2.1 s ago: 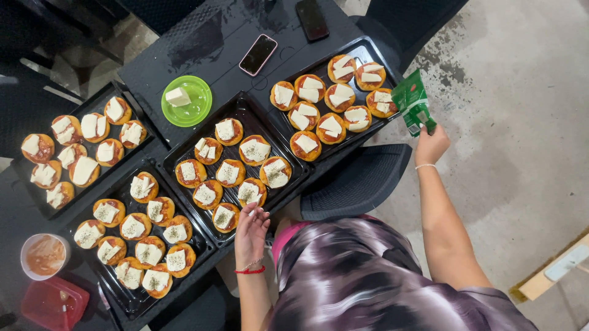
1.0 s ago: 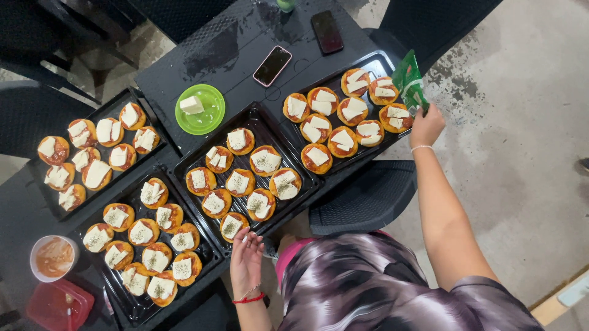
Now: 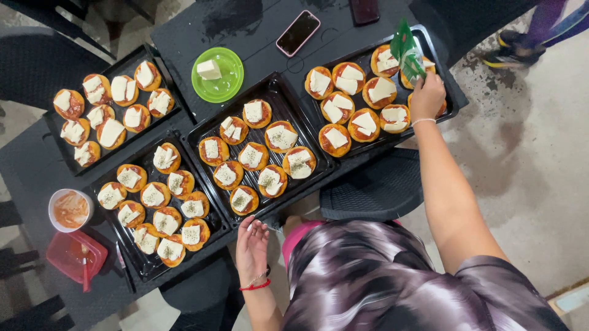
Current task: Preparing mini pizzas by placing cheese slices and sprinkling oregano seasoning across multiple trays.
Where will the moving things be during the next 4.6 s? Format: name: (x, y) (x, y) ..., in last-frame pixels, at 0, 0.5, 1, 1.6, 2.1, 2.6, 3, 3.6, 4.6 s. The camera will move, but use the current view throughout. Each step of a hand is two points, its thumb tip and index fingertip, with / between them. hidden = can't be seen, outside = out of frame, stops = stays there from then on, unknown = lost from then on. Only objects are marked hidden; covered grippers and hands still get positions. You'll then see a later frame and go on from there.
green oregano packet: (408, 53) (406, 54) (410, 67) (397, 94) (416, 117) (420, 120) (386, 130) (358, 108) (359, 75)
left hand: (251, 228)/(251, 219) (248, 228)/(249, 219) (245, 229)/(245, 221) (247, 229)/(248, 220) (246, 232)/(247, 220) (251, 225)/(251, 214) (249, 230)/(250, 219) (239, 239)/(239, 228) (240, 250)/(239, 238)
right hand: (423, 78)/(422, 78) (423, 78)/(424, 75) (424, 98)/(428, 89) (414, 117)/(415, 116) (428, 145)/(430, 143) (430, 151)/(432, 150) (403, 152)/(404, 151) (375, 132)/(377, 129) (374, 102)/(377, 100)

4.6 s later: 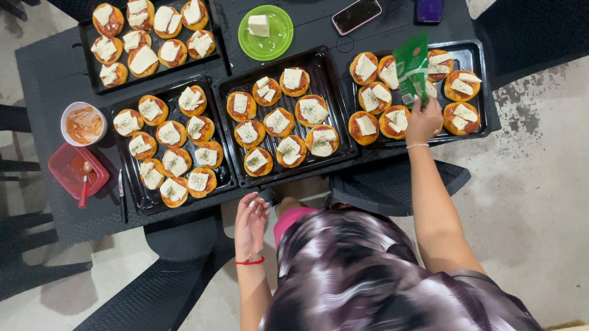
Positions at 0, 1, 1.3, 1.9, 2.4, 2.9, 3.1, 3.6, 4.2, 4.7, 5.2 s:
green oregano packet: (412, 69) (392, 132) (392, 131) (400, 124) (288, 82) (216, 28) (202, 11) (220, 23) (222, 3) outside outside
left hand: (253, 205)/(254, 194) (262, 198)/(263, 188) (269, 193)/(271, 183) (269, 190)/(270, 181) (257, 80)/(237, 47) outside/(180, 0) (175, 2)/outside (193, 23)/(198, 24) outside outside outside
right hand: (419, 100)/(422, 98) (413, 157)/(414, 154) (411, 155)/(412, 153) (409, 150)/(414, 149) (304, 107)/(310, 100) (221, 60)/(232, 44) (211, 36)/(219, 27) (236, 35)/(236, 31) (232, 21)/(236, 15) (220, 2)/outside outside

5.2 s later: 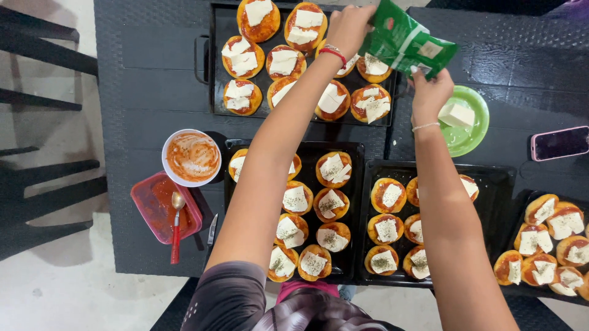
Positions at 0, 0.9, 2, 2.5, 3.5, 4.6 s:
green oregano packet: (408, 41) (368, 74) (322, 50) (332, 39) (291, 2) (272, 45)
left hand: (366, 23)/(370, 23) (327, 63)/(327, 64) (275, 38)/(286, 35) (290, 22)/(302, 21) outside/(258, 0) (221, 41)/(225, 46)
right hand: (415, 67)/(421, 66) (379, 96)/(383, 96) (333, 80)/(337, 73) (340, 72)/(347, 62) (311, 32)/(311, 35) (295, 67)/(299, 70)

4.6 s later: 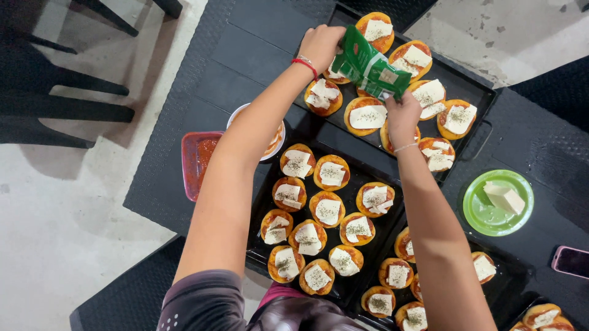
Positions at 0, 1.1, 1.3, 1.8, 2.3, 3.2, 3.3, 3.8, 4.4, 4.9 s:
green oregano packet: (370, 66) (332, 137) (271, 170) (156, 161) (168, 158) (168, 166) stops
black-handled knife: (229, 209) (229, 209) (229, 209) (229, 209) (229, 209) (229, 209) (210, 222) (444, 256) (485, 218) (480, 206)
left hand: (333, 43)/(336, 49) (301, 148)/(307, 143) (231, 196)/(237, 186) (133, 190)/(135, 188) (184, 178)/(185, 172) (217, 242)/(212, 237) (206, 253)/(201, 244) (401, 292)/(408, 271) (501, 196)/(502, 183) (507, 202)/(504, 180)
right hand: (389, 96)/(391, 101) (334, 176)/(340, 154) (344, 231)/(340, 209) (366, 288)/(356, 266) (365, 302)/(358, 282) (370, 303)/(363, 284) (353, 298)/(347, 279) (433, 277)/(425, 266) (497, 243)/(497, 249) (487, 220)/(490, 222)

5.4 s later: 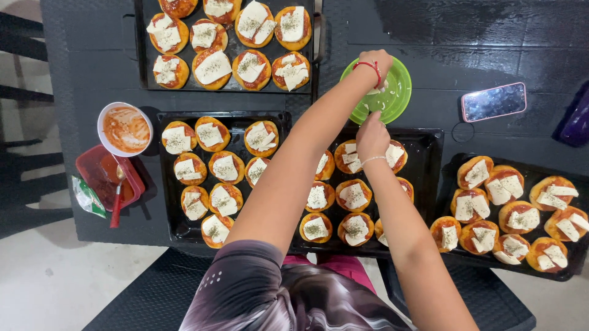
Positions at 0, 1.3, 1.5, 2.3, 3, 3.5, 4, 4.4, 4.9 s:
black-handled knife: (370, 109) (347, 117) (362, 125) (366, 133) (366, 109) (350, 120) (337, 126) (358, 168) (356, 163)
block of white cheese: (378, 86) (365, 87) (365, 87) (365, 87) (376, 88) (366, 84) stops
small cheese slice: hidden (339, 97) (274, 60) (183, 2) stops
small cheese slice: hidden hidden hidden hidden hidden (349, 103) (258, 53) (180, 11) (180, 7)
left hand: (382, 91)/(382, 73) (338, 96)/(341, 87) (274, 63)/(275, 53) (262, 7)/(263, 6) (372, 88)/(380, 87) (347, 108)/(355, 89) (276, 66)/(277, 61) (173, 8)/outside (158, 63)/(150, 57)
right hand: (372, 124)/(374, 121) (346, 134)/(352, 137) (356, 144)/(360, 146) (364, 150)/(366, 153) (365, 118)/(369, 126) (348, 128)/(352, 140) (336, 131)/(333, 144) (355, 175)/(347, 187) (354, 174)/(347, 174)

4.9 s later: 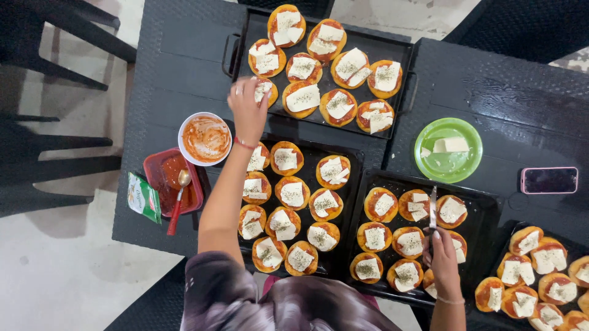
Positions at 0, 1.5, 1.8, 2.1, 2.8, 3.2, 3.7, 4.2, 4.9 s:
green oregano packet: (144, 198) (133, 195) (103, 180) (166, 148) (314, 37) (297, 38) (299, 31) (333, 48) (320, 107)
black-handled knife: (433, 221) (450, 164) stops
left hand: (267, 91)/(261, 84) (166, 192)/(158, 192) (93, 194)/(87, 194) (147, 153)/(143, 151) (105, 173)/(103, 163) (159, 234)/(164, 247) (160, 233)/(166, 245) (161, 230)/(166, 243) (170, 230)/(169, 240)
right hand: (436, 233)/(424, 231) (331, 233)/(333, 221) (274, 230)/(274, 215) (242, 181)/(258, 146) (318, 69)/(329, 68) (317, 68)/(318, 68) (315, 62)/(318, 58) (317, 77)/(321, 75) (332, 137)/(335, 135)

